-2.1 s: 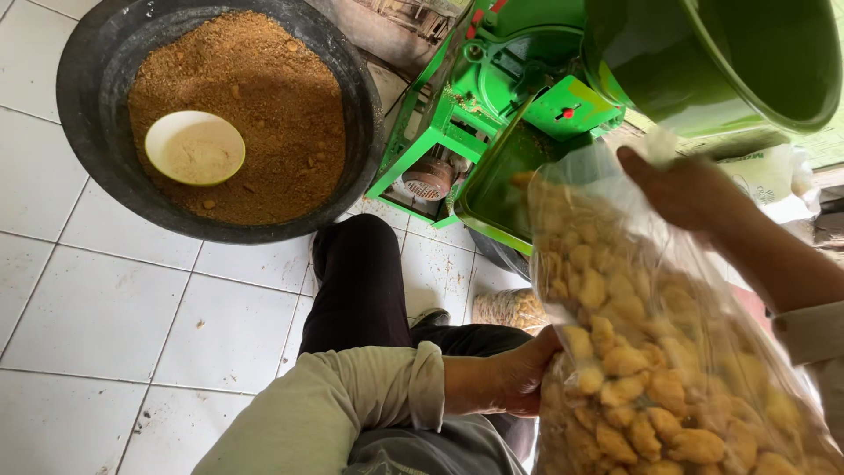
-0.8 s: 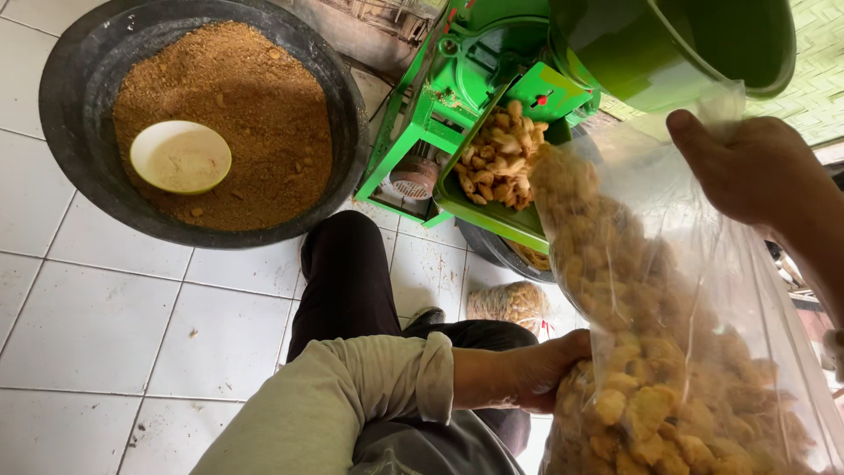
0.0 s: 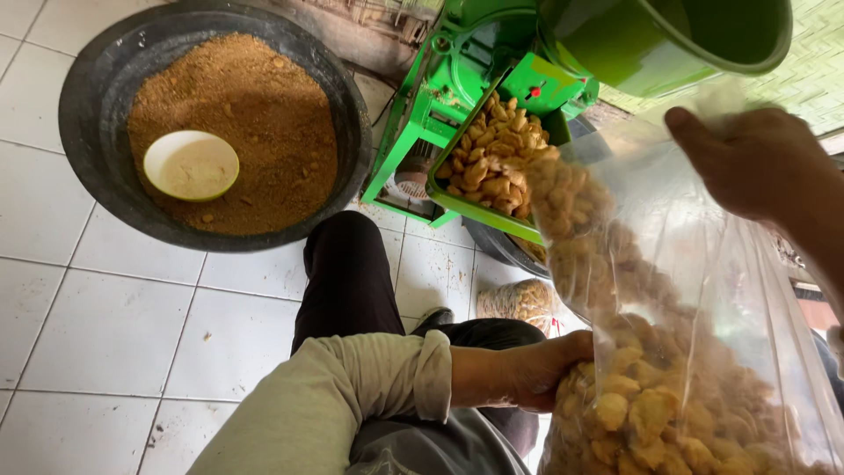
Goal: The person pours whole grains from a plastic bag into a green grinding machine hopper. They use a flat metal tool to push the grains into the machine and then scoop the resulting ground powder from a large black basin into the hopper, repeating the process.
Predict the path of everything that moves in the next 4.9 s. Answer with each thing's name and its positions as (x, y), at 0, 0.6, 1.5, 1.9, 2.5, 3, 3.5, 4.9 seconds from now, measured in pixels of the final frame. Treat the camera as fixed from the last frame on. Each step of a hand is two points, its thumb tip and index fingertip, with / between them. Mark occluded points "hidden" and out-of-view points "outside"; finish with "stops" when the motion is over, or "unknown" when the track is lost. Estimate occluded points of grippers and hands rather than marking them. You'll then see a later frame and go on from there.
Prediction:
clear plastic bag of grains: (675, 310) (694, 322) (707, 339) (718, 344) (717, 337) (807, 411) (735, 462) hidden
left hand: (611, 344)/(633, 369) (610, 355)/(630, 375) (597, 368)/(621, 380) (594, 367)/(617, 379) (570, 375)/(603, 344) (588, 353)/(593, 260) (553, 182)/(553, 133) (496, 138)/(490, 122)
right hand: (671, 126)/(715, 187) (691, 136)/(734, 204) (737, 145)/(765, 219) (744, 134)/(769, 220) (814, 161)/(790, 234) outside/(839, 444) outside (519, 281)/(537, 260)

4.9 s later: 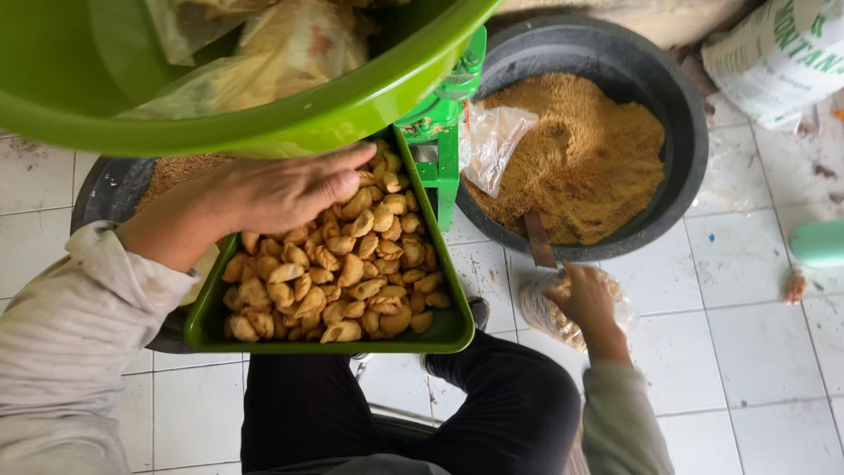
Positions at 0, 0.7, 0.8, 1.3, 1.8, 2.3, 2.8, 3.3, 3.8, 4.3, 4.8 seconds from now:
long flat metal tool: (541, 243) (598, 245) (631, 256) (502, 266) (394, 231) (396, 261) (388, 241) (417, 252) (416, 244) (393, 240) (383, 237)
left hand: (349, 183)/(365, 147) (318, 213)/(338, 168) (333, 197)/(347, 155) (411, 202)/(417, 162) (392, 225)/(415, 200) (388, 240)/(412, 202) (382, 244)/(405, 206) (371, 226)/(392, 187) (343, 201)/(353, 168) (327, 227)/(340, 183) (335, 229)/(341, 186)
right hand: (532, 287)/(555, 249) (634, 268)/(641, 264) (696, 303)/(696, 299) (590, 353)/(621, 329) (432, 269)/(401, 249) (448, 332)/(434, 293) (432, 295)/(420, 270) (480, 341)/(465, 309) (488, 323)/(472, 309) (444, 289)/(440, 270) (437, 303)/(431, 281)

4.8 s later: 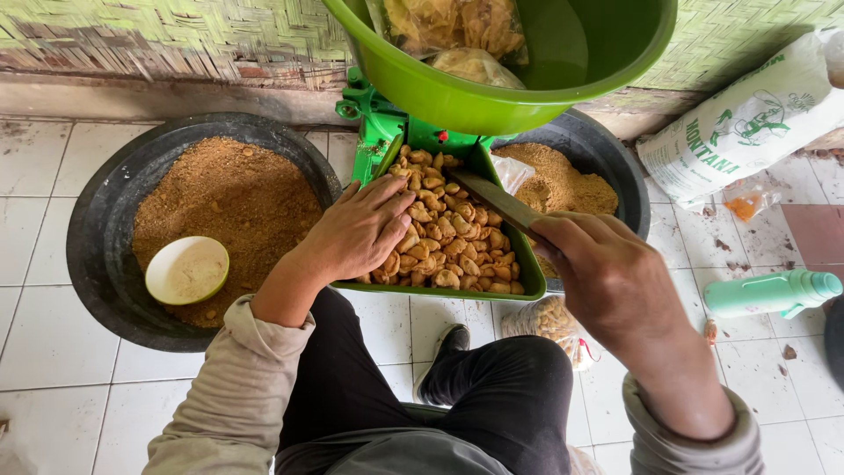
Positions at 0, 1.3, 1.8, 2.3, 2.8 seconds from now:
long flat metal tool: (508, 206) (510, 221) (517, 222) (502, 217) (501, 220)
right hand: (542, 254)/(544, 236) (557, 287)/(558, 262) (559, 277)/(562, 249) (538, 259)/(542, 241) (533, 257)/(534, 238)

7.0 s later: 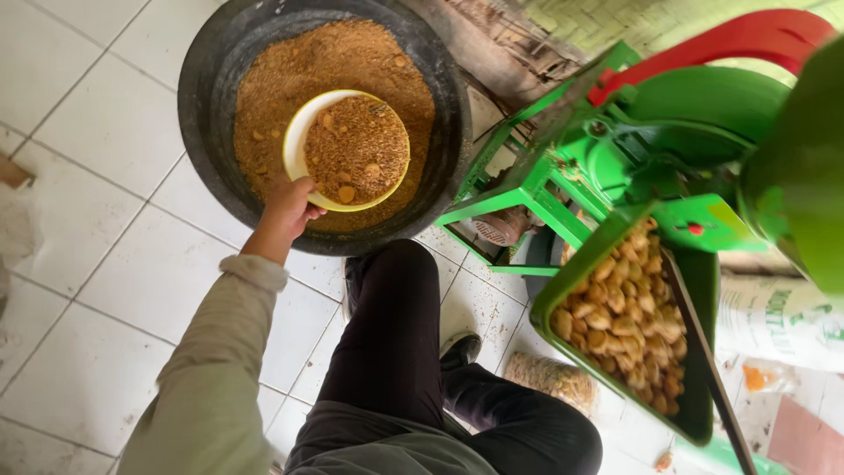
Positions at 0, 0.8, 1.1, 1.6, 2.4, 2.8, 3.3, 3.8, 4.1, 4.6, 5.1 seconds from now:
long flat metal tool: (705, 356) (693, 398) (705, 403) (715, 431) (789, 429) (766, 413) outside (671, 419) (675, 416) (667, 385) (751, 354)
yellow and white bowl: (347, 150) (593, 174) (619, 181) (627, 182) (619, 175) (625, 203) (639, 216) (629, 205) (629, 206) (631, 212) (620, 200)
left hand: (317, 172)/(317, 163) (531, 160)/(542, 107) (602, 148)/(599, 100) (636, 157)/(648, 89) (590, 180)/(581, 111) (587, 219)/(578, 144) (610, 263)/(586, 172) (578, 244)/(570, 174) (577, 246)/(571, 180) (573, 250)/(569, 193) (560, 232)/(555, 166)
right hand: (715, 449)/(731, 444) outside outside outside outside outside outside outside outside outside (771, 452)/(800, 438)

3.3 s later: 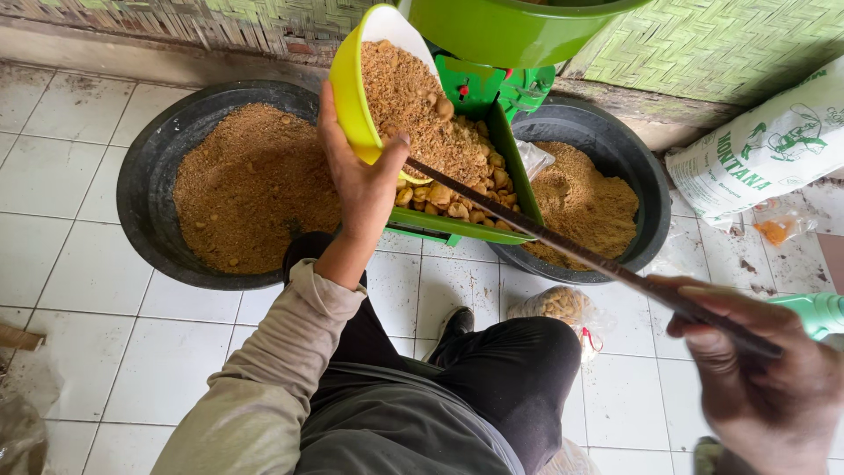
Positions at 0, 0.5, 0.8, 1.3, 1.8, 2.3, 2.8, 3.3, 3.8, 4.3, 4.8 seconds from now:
long flat metal tool: (587, 256) (533, 239) (534, 232) (511, 208) (523, 140) (539, 132) (569, 179) (621, 171) (584, 165) (562, 141) (556, 134)
left hand: (398, 140)/(326, 83) (384, 145)/(324, 93) (385, 147)/(324, 95) (381, 150)/(324, 103) (369, 144)/(316, 95) (377, 132)/(322, 81) (375, 138)/(316, 93) (367, 127)/(317, 89) (360, 128)/(309, 91) (357, 122)/(316, 87) (360, 125)/(318, 88)
right hand: (678, 322)/(692, 300) (600, 313)/(614, 299) (594, 314)/(609, 303) (565, 295)/(576, 282) (586, 209)/(601, 187) (612, 134)/(619, 144) (605, 211)/(654, 196) (621, 204)/(676, 179) (596, 207)/(639, 185) (579, 181)/(618, 166) (574, 178)/(615, 160)

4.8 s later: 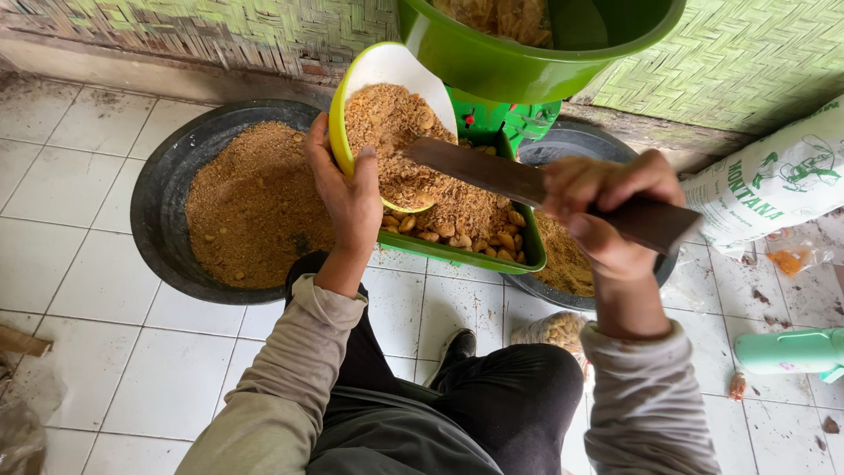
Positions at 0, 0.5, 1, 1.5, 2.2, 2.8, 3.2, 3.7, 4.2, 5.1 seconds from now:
long flat metal tool: (549, 189) (548, 142) (599, 203) (518, 221) (442, 246) stops
left hand: (367, 151)/(327, 114) (369, 156)/(333, 118) (359, 153)/(330, 115) (365, 146)/(342, 114) (374, 147)/(347, 116) (377, 144)/(353, 115) (374, 144)/(351, 113) (374, 146)/(350, 116) stops
right hand: (575, 214)/(617, 198) (618, 148)/(636, 160) (701, 237)/(689, 240) (566, 293)/(560, 248) (427, 152)/(438, 149) (445, 133)/(448, 130) (480, 155)/(479, 159) (477, 183)/(474, 183) (477, 176)/(475, 174) (470, 164)/(475, 167)

